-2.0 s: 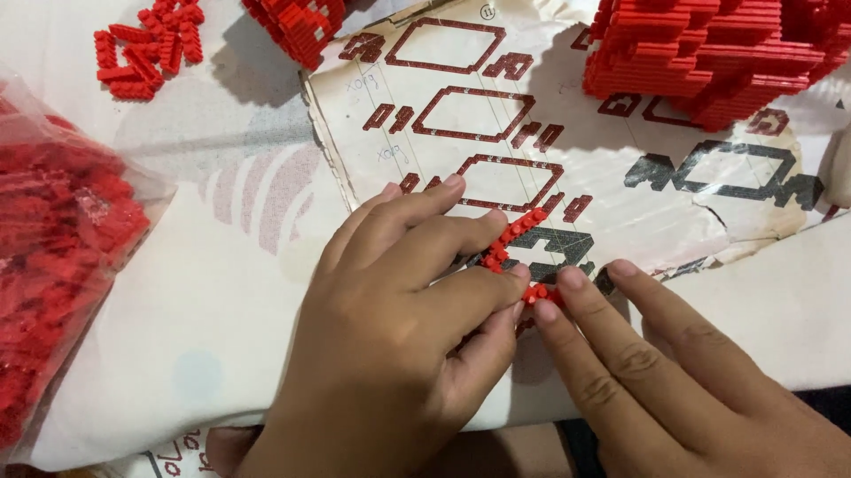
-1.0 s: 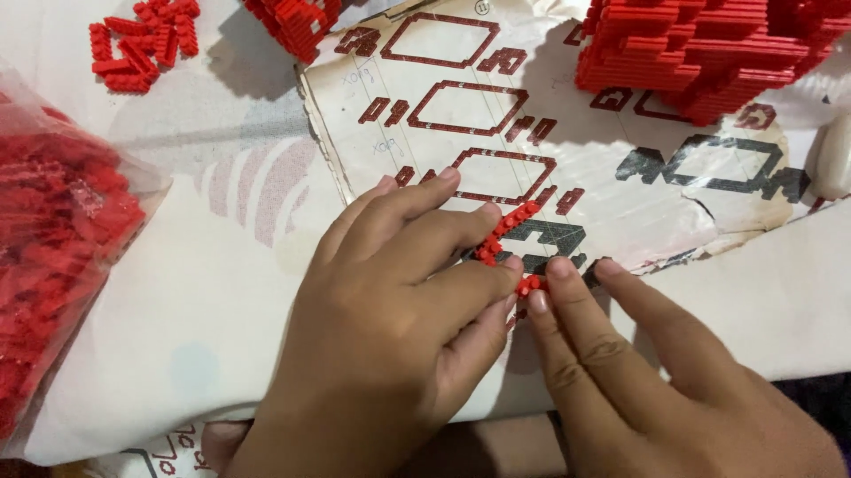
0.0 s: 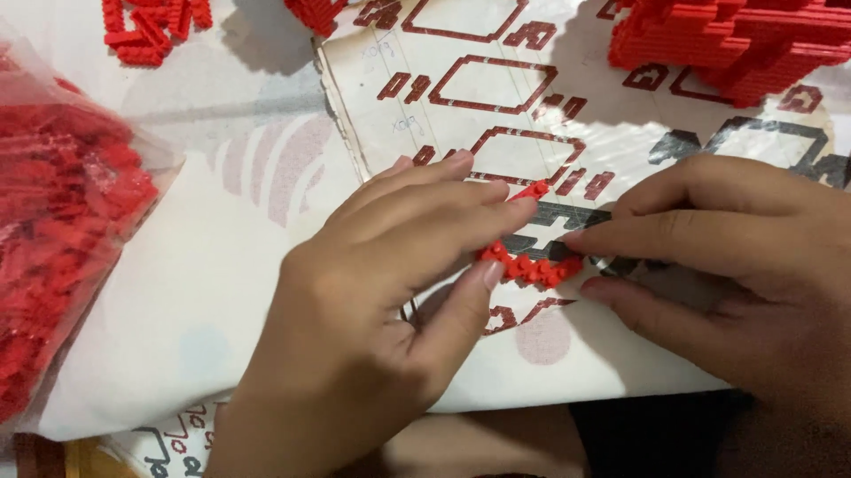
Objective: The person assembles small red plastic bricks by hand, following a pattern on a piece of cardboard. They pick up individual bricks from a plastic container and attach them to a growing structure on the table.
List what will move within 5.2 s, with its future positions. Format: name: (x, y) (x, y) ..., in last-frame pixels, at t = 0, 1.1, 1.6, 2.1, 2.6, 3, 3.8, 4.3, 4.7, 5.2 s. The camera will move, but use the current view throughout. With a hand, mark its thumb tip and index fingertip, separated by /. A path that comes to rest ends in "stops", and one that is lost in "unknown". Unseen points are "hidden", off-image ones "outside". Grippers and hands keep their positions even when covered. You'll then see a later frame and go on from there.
curved red brick assembly: (503, 258) (507, 254) (532, 254) (519, 249) (509, 241) (514, 244) (510, 247) stops
left hand: (480, 257)/(519, 205) (485, 247)/(511, 206) (541, 259)/(533, 222) (529, 264)/(527, 229) (517, 258)/(517, 223) (527, 259)/(522, 222) (522, 263)/(524, 225) stops
right hand: (589, 277)/(573, 229) (610, 261)/(590, 220) outside outside outside outside outside outside outside outside

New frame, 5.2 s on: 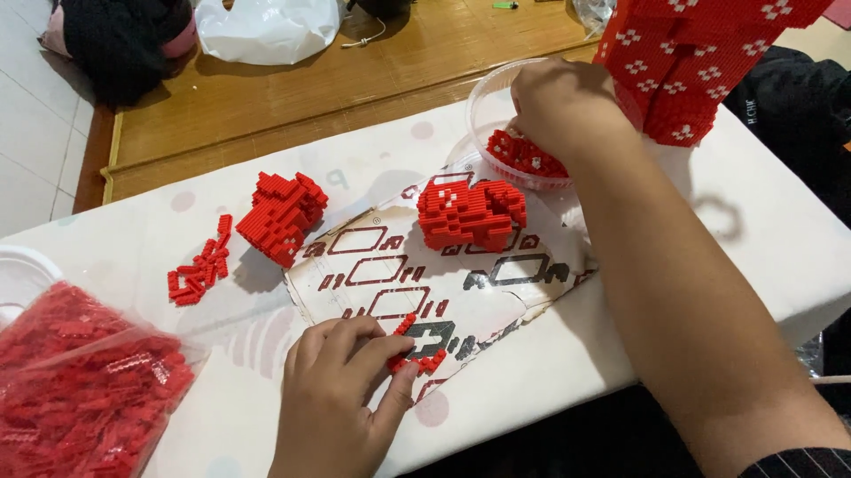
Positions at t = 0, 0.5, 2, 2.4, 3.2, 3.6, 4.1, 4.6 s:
curved red brick assembly: (403, 358) (403, 357) (386, 353) (390, 353) (388, 332) (405, 332) (400, 343) (403, 343)
small red brick: hidden hidden (446, 330) (447, 333) (445, 335) (432, 361) (418, 374) (418, 375)
left hand: (411, 365)/(409, 344) (410, 365)/(409, 343) (356, 356)/(389, 320) (366, 362)/(393, 325) (384, 359)/(395, 337) (395, 366)/(412, 336) (387, 360)/(387, 346) (396, 363)/(388, 345)
right hand: (519, 122)/(539, 113) (534, 108)/(535, 105) (446, 336)/(439, 319) (449, 328)/(439, 320) (444, 338)/(440, 323) (433, 355)/(428, 349) (425, 358)/(414, 364) (422, 359)/(418, 364)

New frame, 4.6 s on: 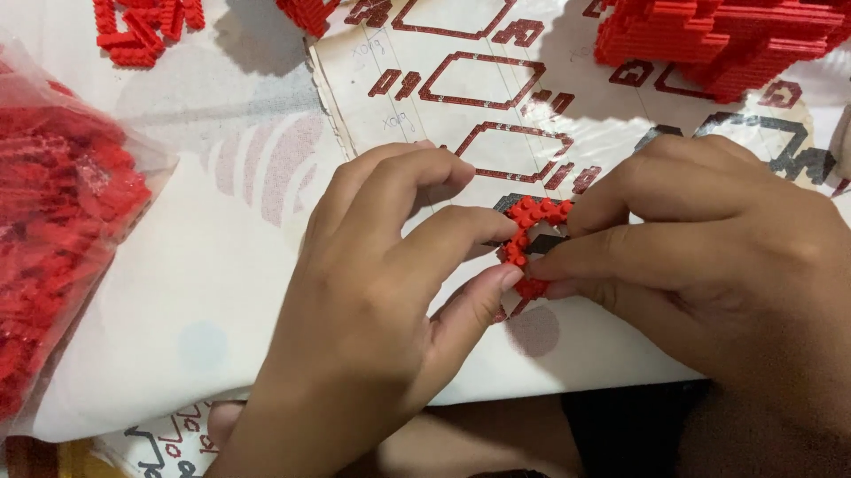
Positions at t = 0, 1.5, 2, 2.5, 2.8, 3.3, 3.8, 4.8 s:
left hand: (510, 262)/(499, 227) (506, 262)/(479, 256) (502, 260)/(472, 267) (497, 260)/(472, 271) (496, 261)/(472, 271) (499, 264)/(477, 272) (460, 232)/(487, 209) (509, 283)/(537, 228)
right hand: (551, 263)/(533, 267) (555, 264)/(540, 273) (547, 268)/(536, 270) (546, 285)/(546, 270) (581, 272)/(546, 291) (584, 282)/(558, 293) (581, 246)/(576, 204) (592, 219)/(582, 199)

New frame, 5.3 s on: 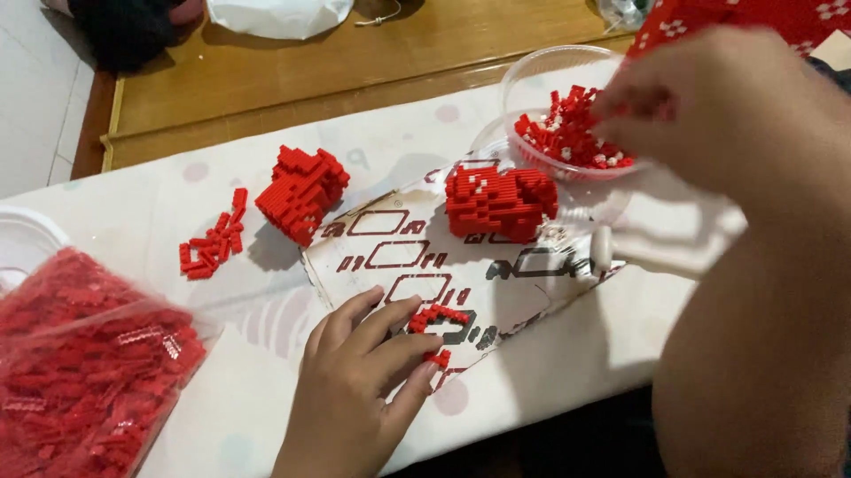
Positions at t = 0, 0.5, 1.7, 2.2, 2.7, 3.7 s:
curved red brick assembly: (425, 323) (425, 322) (403, 318) (405, 318) (399, 321) (404, 331)
small red brick: (441, 356) (442, 357) (416, 346) (424, 346) (430, 343) (439, 350)
left hand: (428, 363)/(437, 345) (430, 364)/(435, 344) (376, 336)/(400, 315) (403, 343)/(416, 325) (415, 351)/(414, 337) (428, 358)/(427, 349)
right hand: (609, 129)/(605, 116) (532, 115)/(532, 120) (461, 348)/(449, 336) (464, 350)/(458, 314) (453, 343)/(459, 327) (457, 341)/(449, 331)

